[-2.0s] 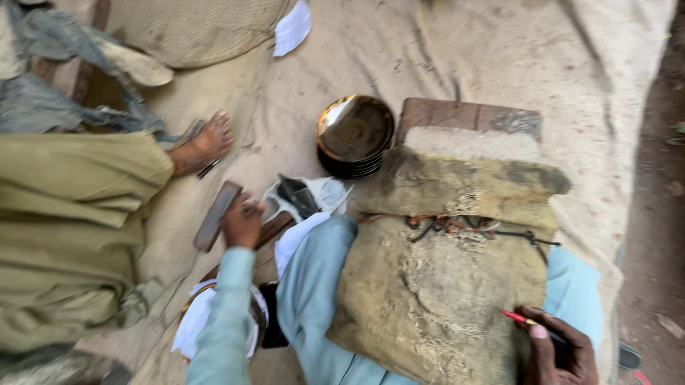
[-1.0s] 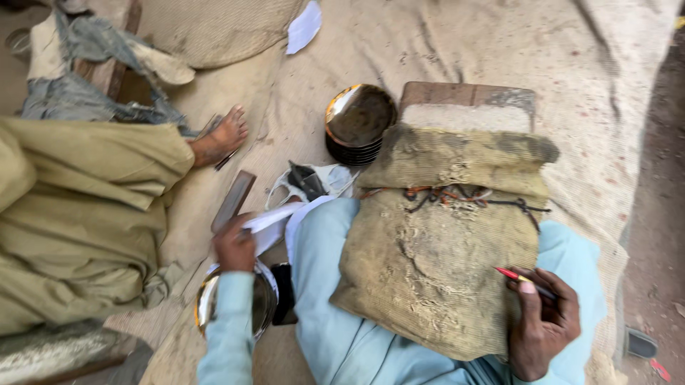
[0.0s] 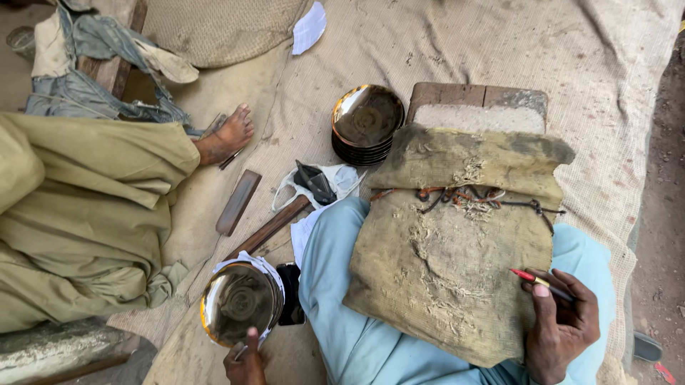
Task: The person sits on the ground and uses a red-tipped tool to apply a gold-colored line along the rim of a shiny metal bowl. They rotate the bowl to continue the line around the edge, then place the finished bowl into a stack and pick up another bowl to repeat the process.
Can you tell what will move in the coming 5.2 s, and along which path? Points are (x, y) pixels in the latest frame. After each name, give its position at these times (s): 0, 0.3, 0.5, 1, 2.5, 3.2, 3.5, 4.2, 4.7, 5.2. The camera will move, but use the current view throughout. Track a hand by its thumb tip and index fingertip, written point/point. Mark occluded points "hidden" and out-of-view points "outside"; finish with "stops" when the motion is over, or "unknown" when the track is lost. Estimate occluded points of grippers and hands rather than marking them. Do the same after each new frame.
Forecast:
red-tipped hand tool: (541, 282) (544, 282) (549, 284) (567, 290) (524, 281) (552, 295) (571, 303) (562, 304) (571, 298) (549, 296)
shiny gold-rimmed metal bowl: (240, 304) (242, 302) (243, 301) (192, 329) (469, 252) (482, 261) (508, 275) (491, 268) (467, 263) (463, 263)
white paper sheet: hidden hidden hidden hidden (254, 291) (273, 319) (289, 258) (304, 242) (309, 235) (309, 235)
left hand: (253, 322)/(237, 341) (248, 328)/(226, 346) (238, 327)/(220, 340) (187, 310)/(170, 318) (268, 289)/(236, 272) (283, 306)/(265, 283) (317, 267)/(309, 244) (318, 292)/(323, 275) (406, 267)/(388, 247) (436, 280)/(418, 224)
right hand: (541, 285)/(556, 276) (546, 283)/(561, 273) (551, 288)/(570, 272) (563, 294)/(575, 285) (507, 283)/(529, 273) (530, 278)/(561, 283) (549, 287)/(585, 296) (540, 284)/(573, 294) (566, 304)/(557, 291) (541, 309)/(543, 271)

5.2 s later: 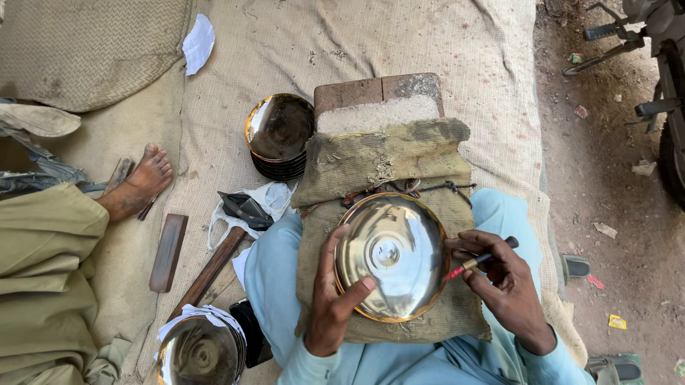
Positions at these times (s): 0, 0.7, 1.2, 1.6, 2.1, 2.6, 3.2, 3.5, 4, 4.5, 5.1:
red-tipped hand tool: (476, 261) (453, 258) (450, 248) (447, 248) (450, 248) (449, 247) (450, 245) (454, 253) (452, 247) (455, 251) (454, 252)
shiny gold-rimmed metal bowl: (391, 257) (370, 267) (371, 267) (370, 266) (371, 266) (372, 263) stops
left hand: (368, 282)/(343, 227) (345, 285)/(329, 222) (348, 288)/(329, 224) (347, 287)/(329, 223) (350, 291)/(328, 232) (356, 294)/(326, 241) (356, 296)/(325, 246) (368, 301)/(333, 266) (365, 297)/(328, 259) (370, 303)/(331, 271) (375, 300)/(334, 276)
right hand: (472, 275)/(467, 240) (432, 261)/(437, 255) (427, 250)/(434, 246) (428, 254)/(430, 248) (434, 262)/(439, 254) (427, 248)/(433, 244) (438, 262)/(435, 252) (432, 253)/(439, 249) (431, 251)/(433, 244) (435, 259)/(443, 254) (431, 256)/(435, 252)

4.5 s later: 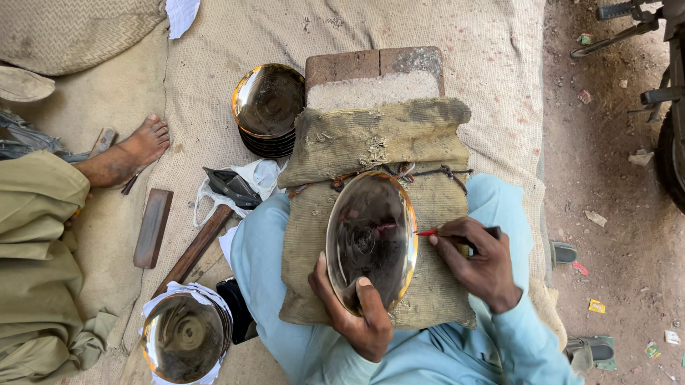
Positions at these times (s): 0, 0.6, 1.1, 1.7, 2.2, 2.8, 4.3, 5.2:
red-tipped hand tool: (455, 232) (453, 233) (455, 236) (455, 229) (454, 224) (459, 239) (459, 255) (463, 236)
left hand: (363, 283)/(324, 249) (368, 280)/(326, 254) (369, 280)/(328, 251) (359, 275)/(323, 238) (358, 270)/(322, 233) (364, 277)/(325, 249) (371, 286)/(327, 269) (363, 275)/(330, 237)
right hand: (433, 240)/(442, 235) (429, 237)/(433, 232) (441, 251)/(435, 239) (432, 230)/(438, 225) (433, 229)/(436, 224) (435, 238)/(443, 234) (433, 255)/(439, 251) (441, 235)/(451, 231)

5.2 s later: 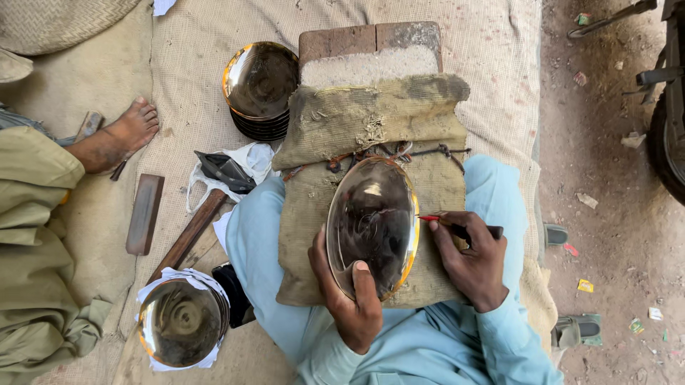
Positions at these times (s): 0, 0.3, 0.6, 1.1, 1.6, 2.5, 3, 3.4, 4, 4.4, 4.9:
red-tipped hand tool: (457, 225) (454, 219) (454, 215) (460, 223) (457, 223) (457, 237) (456, 232) (456, 211) (455, 206) (462, 218) (458, 217)
left hand: (360, 264)/(326, 227) (360, 263)/(323, 228) (360, 264)/(325, 227) (364, 270)/(323, 240) (367, 272)/(325, 244) (368, 269)/(326, 246) (350, 258)/(323, 216) (363, 261)/(327, 223) (361, 257)/(324, 217) (363, 263)/(323, 230) (365, 265)/(325, 233)
right hand: (435, 224)/(445, 220) (429, 217)/(439, 213) (431, 215)/(437, 210) (435, 224)/(446, 218) (434, 224)/(440, 221) (434, 239)/(439, 235) (436, 243)/(439, 236) (432, 211)/(442, 205) (436, 216)/(437, 208) (437, 220)/(444, 216) (435, 223)/(439, 217)

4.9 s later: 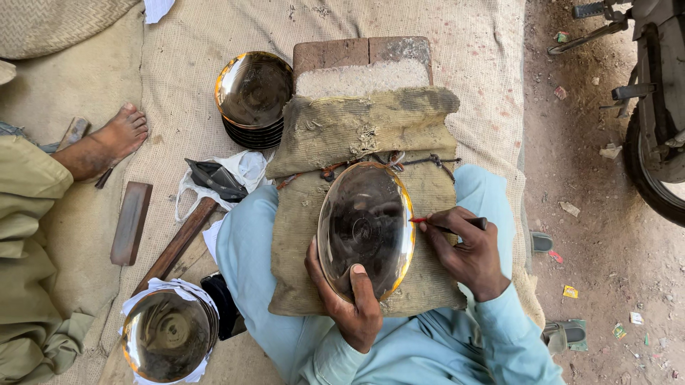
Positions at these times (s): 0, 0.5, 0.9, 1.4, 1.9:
red-tipped hand tool: (447, 221) (451, 235) (448, 234) (447, 233) (448, 216)
left hand: (357, 269)/(316, 238) (362, 272)/(319, 248) (361, 272)/(318, 248) (346, 261)/(316, 224) (349, 267)/(316, 227)
right hand: (426, 227)/(429, 222) (427, 236)/(434, 232) (427, 240)/(429, 234) (429, 245)/(431, 237) (424, 217)/(433, 212)

